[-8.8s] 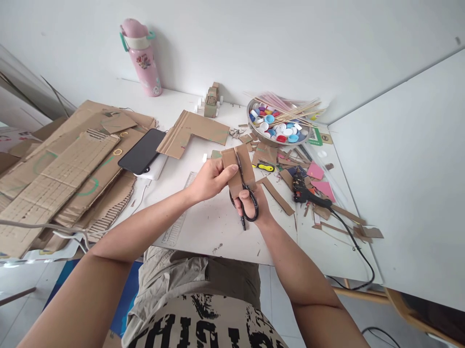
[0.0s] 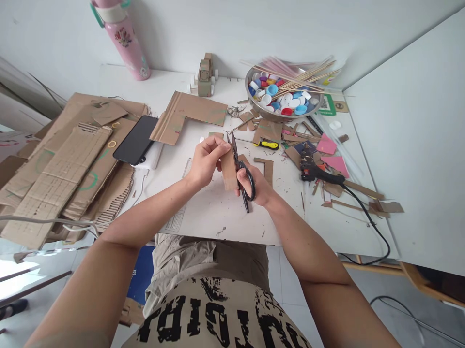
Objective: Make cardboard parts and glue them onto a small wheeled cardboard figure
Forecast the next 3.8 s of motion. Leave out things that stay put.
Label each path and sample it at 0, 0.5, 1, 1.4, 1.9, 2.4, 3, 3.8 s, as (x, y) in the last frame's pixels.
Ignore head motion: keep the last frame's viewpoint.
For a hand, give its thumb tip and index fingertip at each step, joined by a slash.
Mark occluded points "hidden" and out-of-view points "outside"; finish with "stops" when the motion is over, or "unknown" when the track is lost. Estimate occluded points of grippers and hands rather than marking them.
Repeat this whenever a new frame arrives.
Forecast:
black scissors: (240, 167) (248, 159) (267, 155) (276, 153) stops
small marked cardboard piece: (228, 168) (232, 165) (231, 158) (234, 164) (235, 154) (237, 162) stops
left hand: (234, 143)/(218, 151) (234, 140)/(218, 149) (231, 134)/(220, 146) (239, 141)/(228, 151) (246, 155)/(233, 163) (243, 159)/(233, 162) (236, 161)/(232, 160) (240, 160)/(228, 157)
right hand: (237, 168)/(233, 177) (241, 153)/(243, 172) unknown

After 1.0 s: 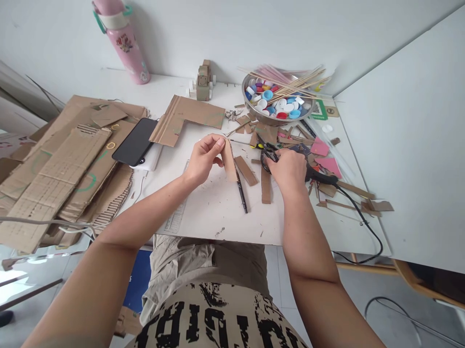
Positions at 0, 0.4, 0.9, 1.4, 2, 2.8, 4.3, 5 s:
left hand: (229, 136)/(218, 147) (237, 142)/(226, 152) (244, 156)/(231, 164) (241, 160)/(231, 163) (233, 162)/(230, 161) (237, 161)/(226, 158) stops

